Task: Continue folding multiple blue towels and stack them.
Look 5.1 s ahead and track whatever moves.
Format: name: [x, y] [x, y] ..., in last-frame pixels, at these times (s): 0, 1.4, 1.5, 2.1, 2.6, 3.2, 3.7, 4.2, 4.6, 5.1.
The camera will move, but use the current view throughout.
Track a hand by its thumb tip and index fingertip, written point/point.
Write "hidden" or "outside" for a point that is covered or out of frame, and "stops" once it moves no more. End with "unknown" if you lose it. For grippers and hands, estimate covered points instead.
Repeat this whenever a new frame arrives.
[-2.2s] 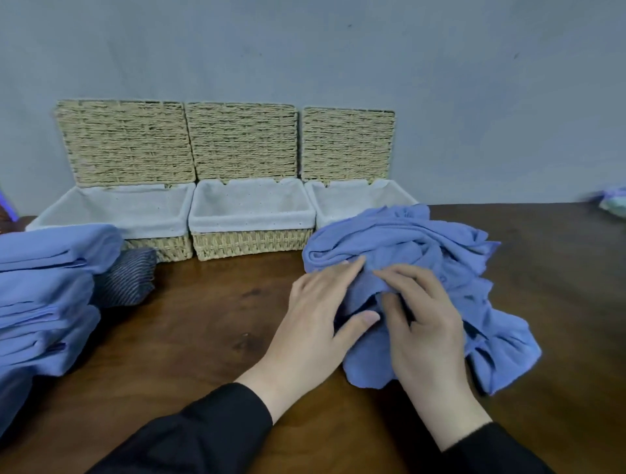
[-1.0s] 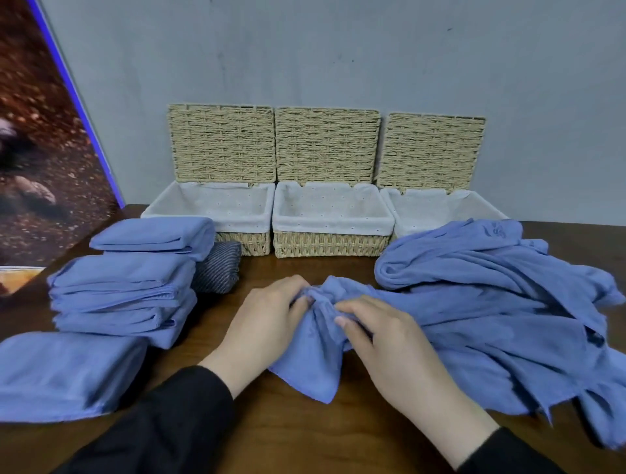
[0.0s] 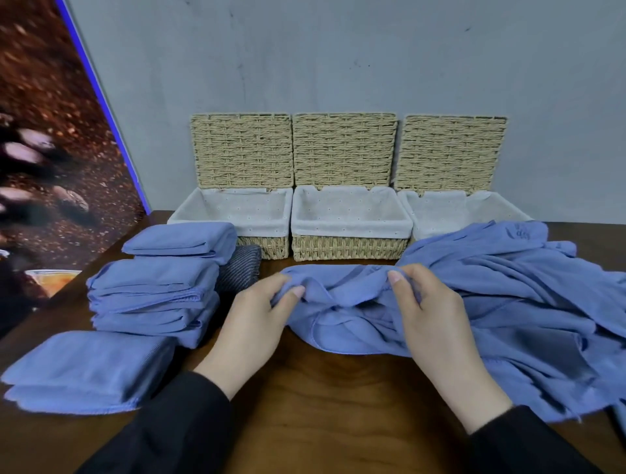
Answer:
blue Yoga Fitness towel: [344, 308] [341, 258] [341, 276] [322, 290] [320, 286] [321, 279] [325, 289] [324, 301] [345, 315] [342, 230]
left hand: [298, 287]/[291, 304] [352, 286]/[359, 267] [359, 326]/[368, 301] [240, 262]/[261, 246] [287, 308]/[299, 291] [324, 317]/[323, 305] [314, 313]/[298, 337] [319, 346]/[319, 356] [215, 260]/[230, 256] [177, 128]/[199, 124]
right hand: [394, 274]/[392, 294] [367, 294]/[372, 296] [380, 317]/[390, 318] [351, 255]/[345, 256] [338, 332]/[327, 318] [339, 363]/[346, 366] [335, 335]/[333, 336] [342, 347]/[388, 361] [426, 307]/[455, 323] [521, 169]/[520, 171]

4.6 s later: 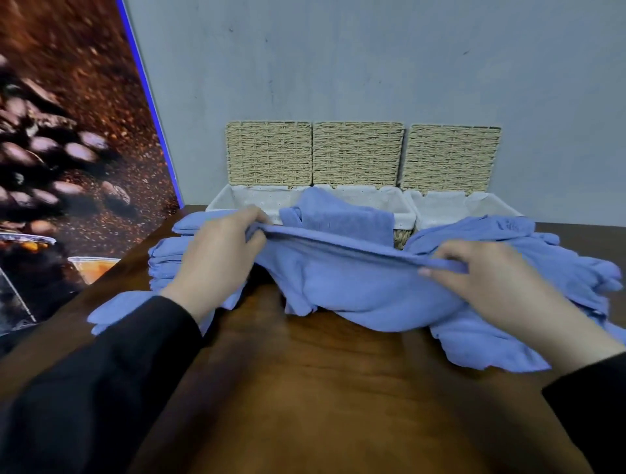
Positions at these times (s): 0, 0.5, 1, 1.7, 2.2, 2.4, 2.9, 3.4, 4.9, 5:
blue Yoga Fitness towel: [357, 274] [358, 202] [343, 278] [339, 291] [337, 292] [338, 291] [354, 293] [332, 278] [344, 305] [346, 299]
left hand: [256, 231]/[268, 228] [239, 128]/[255, 125] [270, 250]/[262, 251] [283, 303]/[273, 314] [313, 300]/[293, 310] [322, 262]/[320, 266] [312, 254]/[317, 244] [316, 239]/[309, 205] [307, 266]/[288, 272] [301, 263]/[283, 262]
right hand: [421, 269]/[443, 280] [483, 157]/[479, 156] [410, 269]/[437, 286] [386, 335]/[404, 348] [360, 328]/[364, 336] [351, 270]/[352, 275] [345, 206]/[366, 213] [340, 250]/[346, 255] [381, 285]/[406, 287] [395, 255]/[408, 263]

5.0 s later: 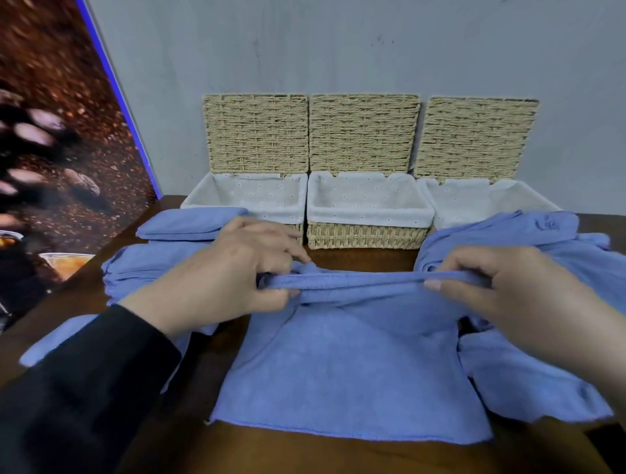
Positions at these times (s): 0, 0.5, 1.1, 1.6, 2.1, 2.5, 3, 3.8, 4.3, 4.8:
blue Yoga Fitness towel: [357, 342] [354, 314] [349, 347] [350, 348] [323, 343] [327, 336] [316, 343] [305, 342] [347, 306] [376, 231]
left hand: [295, 286]/[270, 290] [266, 210]/[263, 214] [225, 381]/[276, 365] [220, 404]/[249, 405] [351, 397]/[355, 380] [360, 401]/[359, 375] [266, 345]/[288, 364] [171, 297]/[190, 337] [163, 187]/[164, 224] [158, 111]/[188, 114]
right hand: [424, 282]/[440, 291] [446, 227]/[426, 236] [421, 422]/[411, 421] [450, 450]/[438, 426] [381, 421]/[366, 402] [363, 395]/[369, 412] [403, 353]/[393, 351] [498, 341]/[469, 350] [570, 216]/[576, 249] outside

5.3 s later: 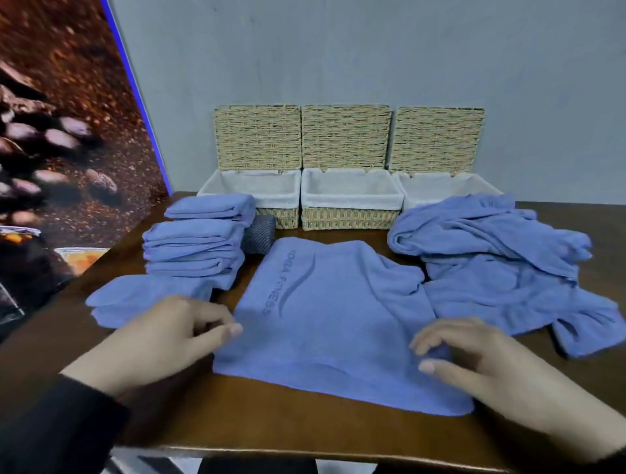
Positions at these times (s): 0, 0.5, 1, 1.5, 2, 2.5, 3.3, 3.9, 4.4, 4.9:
blue Yoga Fitness towel: [337, 323] [356, 327] [364, 336] [356, 330] [350, 337] [349, 341] [344, 324] [345, 335] [341, 324] [334, 315]
left hand: [239, 327]/[229, 340] [350, 337]/[345, 296] [360, 266]/[354, 238] [354, 290]/[345, 256] [355, 296]/[346, 265] [312, 287]/[310, 263] [277, 375]/[295, 364] [267, 429]/[272, 397] [237, 367]/[248, 363] [211, 324]/[227, 322]
right hand: [419, 364]/[416, 362] [386, 322]/[385, 287] [414, 267]/[390, 254] [401, 252]/[401, 258] [358, 290]/[357, 276] [340, 301]/[335, 269] [350, 370]/[351, 379] [356, 410]/[362, 414] [395, 410]/[373, 384] [439, 339]/[434, 341]

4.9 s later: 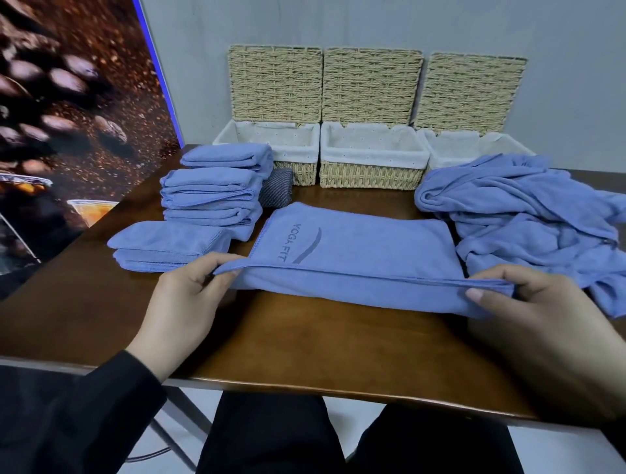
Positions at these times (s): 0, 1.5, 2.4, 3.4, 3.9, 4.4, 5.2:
blue Yoga Fitness towel: [362, 262] [351, 274] [322, 215] [362, 268] [359, 258] [355, 240] [359, 240]
left hand: [234, 268]/[251, 266] [318, 279]/[325, 248] [281, 168]/[284, 176] [343, 238]/[345, 221] [337, 294]/[347, 283] [339, 279]/[321, 288] [343, 220]/[344, 210]
right hand: [467, 291]/[461, 294] [383, 285]/[371, 253] [372, 222]/[374, 236] [397, 270]/[379, 267] [399, 308]/[388, 295] [405, 266]/[417, 290] [385, 200]/[387, 192]

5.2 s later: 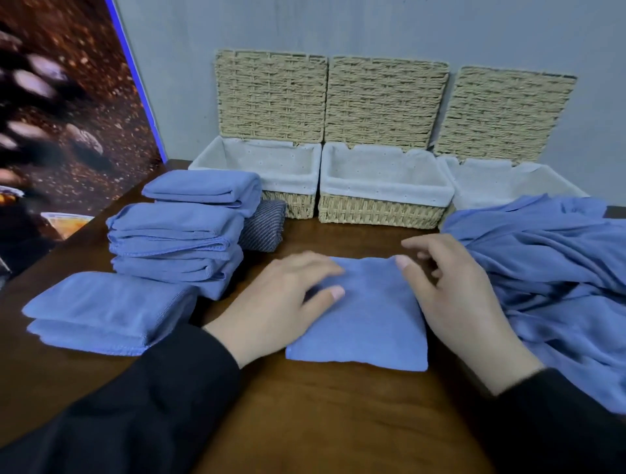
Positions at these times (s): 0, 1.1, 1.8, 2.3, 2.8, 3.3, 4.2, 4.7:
blue Yoga Fitness towel: [364, 313] [360, 309] [357, 310] [358, 290] [307, 269] [165, 268] [156, 264] [156, 264]
left hand: [343, 287]/[345, 266] [332, 316]/[325, 315] [333, 312]/[345, 283] [326, 308]/[325, 264] [240, 223]/[229, 208] [72, 237]/[73, 243] [316, 241]/[328, 232] [477, 316]/[471, 283]
right hand: [400, 258]/[401, 245] [384, 362]/[375, 315] [384, 303]/[363, 281] [376, 313]/[379, 274] [341, 283]/[348, 246] [142, 272]/[138, 272] [319, 305]/[312, 275] [511, 336]/[518, 331]

